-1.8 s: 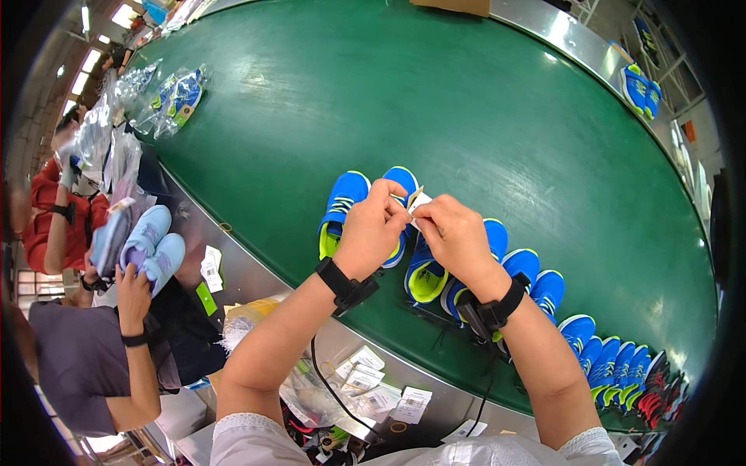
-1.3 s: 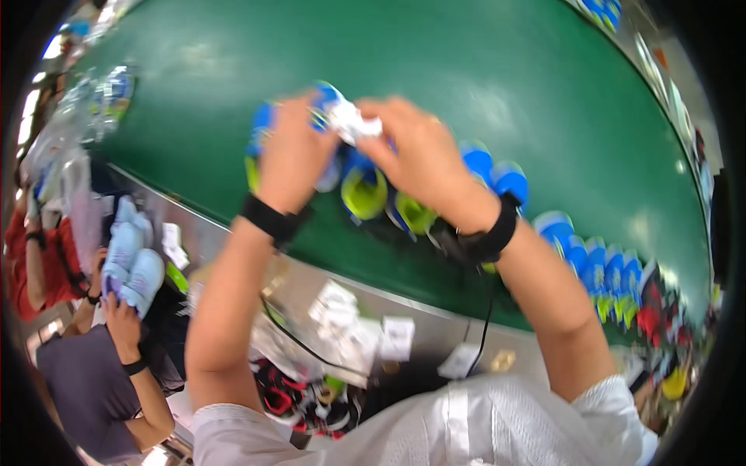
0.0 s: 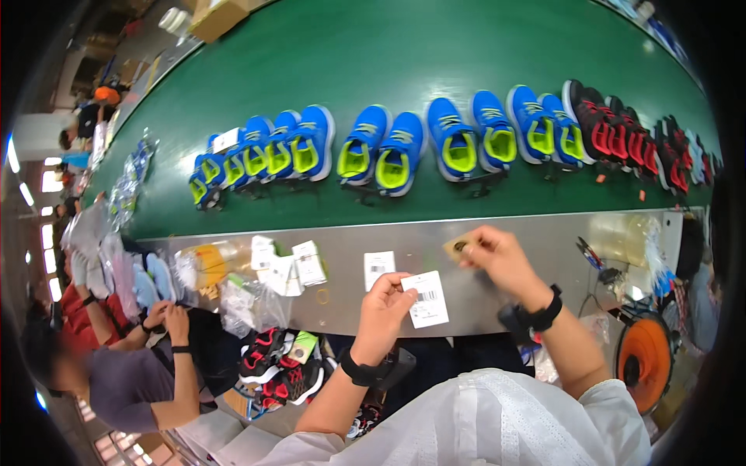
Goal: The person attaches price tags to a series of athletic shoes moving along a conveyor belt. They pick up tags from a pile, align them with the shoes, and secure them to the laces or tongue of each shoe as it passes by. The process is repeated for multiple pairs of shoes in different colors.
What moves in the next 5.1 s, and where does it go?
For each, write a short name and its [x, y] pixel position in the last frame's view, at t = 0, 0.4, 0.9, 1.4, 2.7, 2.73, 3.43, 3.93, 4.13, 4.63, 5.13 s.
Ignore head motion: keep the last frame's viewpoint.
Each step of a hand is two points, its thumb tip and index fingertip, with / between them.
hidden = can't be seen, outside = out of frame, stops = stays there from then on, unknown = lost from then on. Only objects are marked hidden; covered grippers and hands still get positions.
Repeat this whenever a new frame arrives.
white barcode tag: [425, 298] [498, 290] [616, 286] hidden [605, 276] [605, 275] hidden hidden hidden hidden hidden
gold and green hang tag: [460, 247] hidden hidden hidden [620, 260] [620, 260] [542, 289] hidden hidden hidden hidden
left hand: [413, 291]/[413, 278] [495, 284]/[493, 269] [619, 282]/[623, 280] [639, 275]/[640, 272] [602, 278]/[605, 265] [602, 278]/[604, 265] [537, 267]/[538, 259] [571, 216]/[568, 207] [576, 193]/[573, 184] [544, 129]/[541, 130] [551, 132]/[554, 127]
right hand: [465, 247]/[462, 248] [521, 288]/[514, 284] [659, 317]/[660, 317] [679, 291]/[678, 294] [625, 273]/[633, 266] [625, 273]/[633, 266] [546, 260]/[546, 252] [587, 218]/[587, 199] [591, 201]/[588, 188] [582, 122]/[582, 126] [561, 132]/[565, 135]

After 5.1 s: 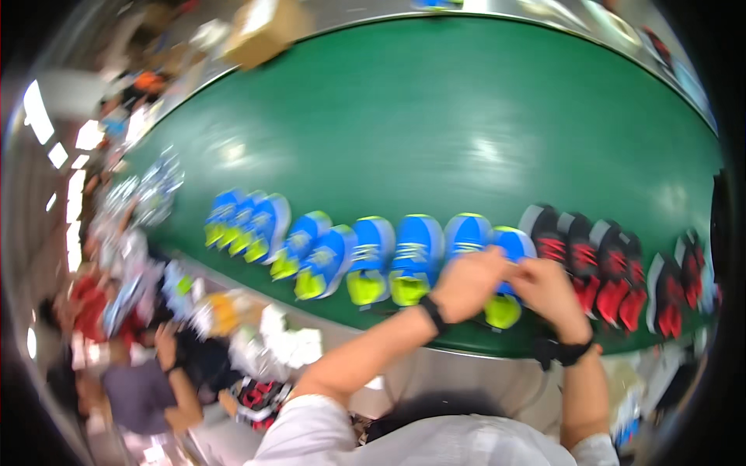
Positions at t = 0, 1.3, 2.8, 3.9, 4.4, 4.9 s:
white barcode tag: hidden [523, 300] [530, 303] [514, 288] [508, 307] hidden
gold and green hang tag: hidden hidden hidden [510, 271] [310, 210] [171, 168]
pair of blue and lime sneakers: [490, 259] [490, 259] [490, 259] [471, 268] [470, 274] [177, 190]
left hand: [499, 279]/[504, 273] [508, 279]/[515, 272] [523, 277]/[521, 265] [496, 340]/[503, 299] [483, 332]/[483, 311] [184, 213]/[174, 203]
right hand: [513, 278]/[519, 281] [533, 272]/[532, 260] [534, 276]/[534, 274] [576, 326]/[574, 322] [545, 308]/[544, 306] [450, 279]/[448, 277]

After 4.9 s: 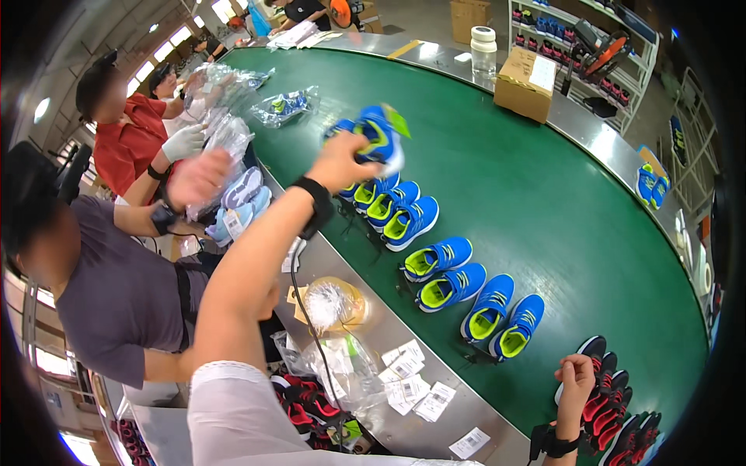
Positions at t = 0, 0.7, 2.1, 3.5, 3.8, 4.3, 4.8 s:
pair of blue and lime sneakers: [367, 140] [343, 152] stops
left hand: [378, 171]/[365, 151] [437, 439]/[443, 415] outside outside outside outside outside
right hand: [569, 363]/[568, 361] [523, 401]/[530, 390] [381, 450]/[383, 444] [361, 428]/[362, 422] [354, 422]/[355, 417] [350, 413]/[351, 409] [368, 443]/[373, 437]

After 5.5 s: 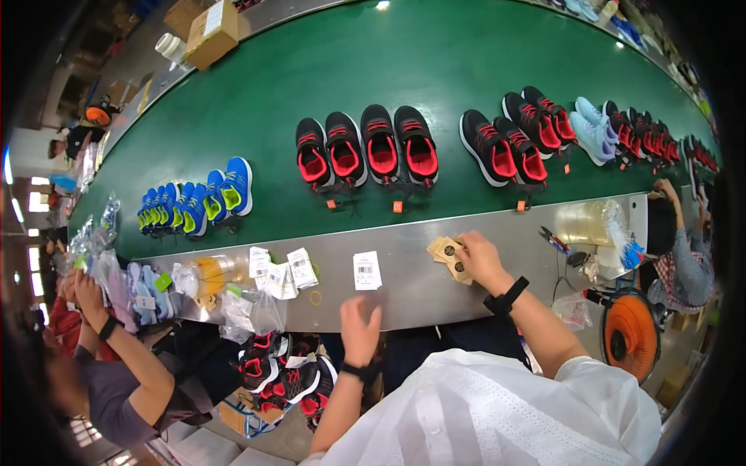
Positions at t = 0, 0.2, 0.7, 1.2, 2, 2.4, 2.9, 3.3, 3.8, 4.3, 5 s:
pair of black and red sneakers: [330, 151] [330, 151] [330, 151] [330, 151] [330, 151] [330, 151] [344, 157] [347, 155] [347, 160] [310, 169] [310, 169]
pair of black and red sneakers: [399, 144] [399, 144] [399, 144] [399, 144] [399, 144] [399, 144] [408, 147] [410, 139] [397, 150] [372, 154] [372, 154]
left hand: [379, 313]/[362, 300] [378, 274]/[353, 262] [376, 281]/[351, 275] [354, 281]/[346, 281] [276, 222]/[261, 201] [309, 201]/[298, 166] [378, 212]/[361, 195] [399, 194]/[379, 182] [403, 177]/[383, 169] outside/[306, 453] [288, 449]/[303, 441]
right hand: [457, 254]/[458, 244] [464, 245]/[467, 231] [472, 230]/[472, 221] [464, 274]/[470, 263] [481, 237]/[488, 230] [436, 223]/[425, 185] [397, 203]/[411, 186] [418, 189]/[426, 168] [424, 171]/[429, 153] [418, 164]/[423, 145] [407, 169]/[413, 149]

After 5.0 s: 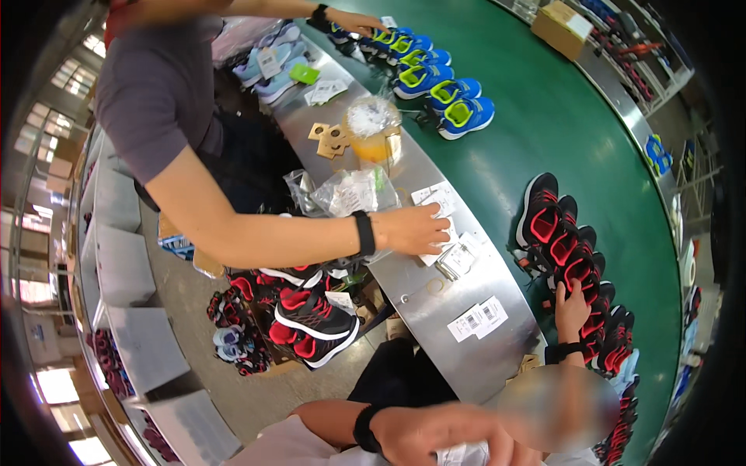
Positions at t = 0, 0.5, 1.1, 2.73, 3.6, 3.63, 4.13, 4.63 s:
stack of gold hang tags: [527, 366] [517, 375] [512, 381] stops
small stack of white barcode tags: [478, 319] [478, 319] [437, 313] [431, 318] stops
thick stack of white barcode tags: [459, 257] [459, 257] [459, 257] [502, 386] [502, 374] [502, 375] [506, 374] [520, 384]
gold and green hang tag: hidden hidden hidden hidden [513, 395] [512, 395] [514, 413] [535, 422]
left hand: outside [455, 336]/[451, 302] [425, 321]/[450, 310] [500, 390]/[499, 387] [494, 379]/[503, 358] [495, 381]/[504, 361] [497, 388]/[506, 373] [513, 393]/[511, 391]
right hand: [562, 285]/[574, 279] [524, 384]/[541, 369] [488, 317]/[491, 305] [505, 401]/[513, 399] [507, 398]/[523, 398] [506, 399]/[522, 398] [520, 414]/[520, 416] [542, 421]/[542, 420]

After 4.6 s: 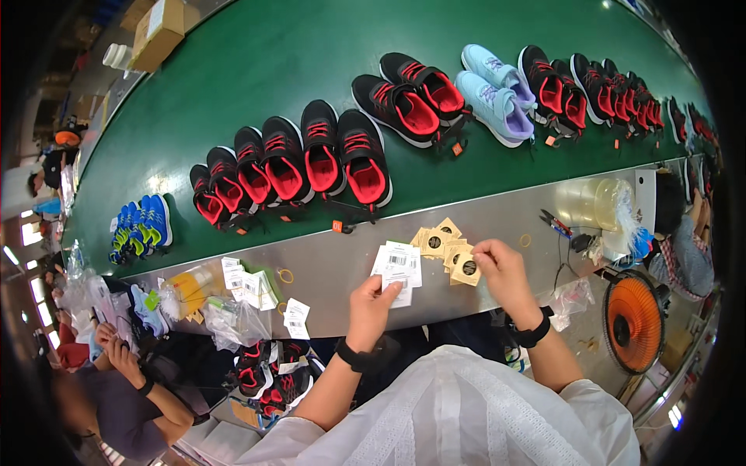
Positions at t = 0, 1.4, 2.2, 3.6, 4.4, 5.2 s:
thick stack of white barcode tags: [399, 268] [431, 264] stops
white barcode tag: [396, 287] [509, 266] [473, 299] [314, 297] hidden hidden
gold and green hang tag: [466, 268] hidden hidden [314, 286] hidden [369, 233]
left hand: [397, 285]/[397, 284] [509, 263]/[510, 258] [465, 295]/[474, 285] [319, 297]/[303, 289] [351, 283]/[352, 282] [235, 218]/[209, 200]
right hand: [475, 257]/[475, 255] [616, 219]/[617, 216] [467, 273]/[460, 273] [326, 283]/[318, 277] [359, 281]/[355, 275] [354, 219]/[356, 217]

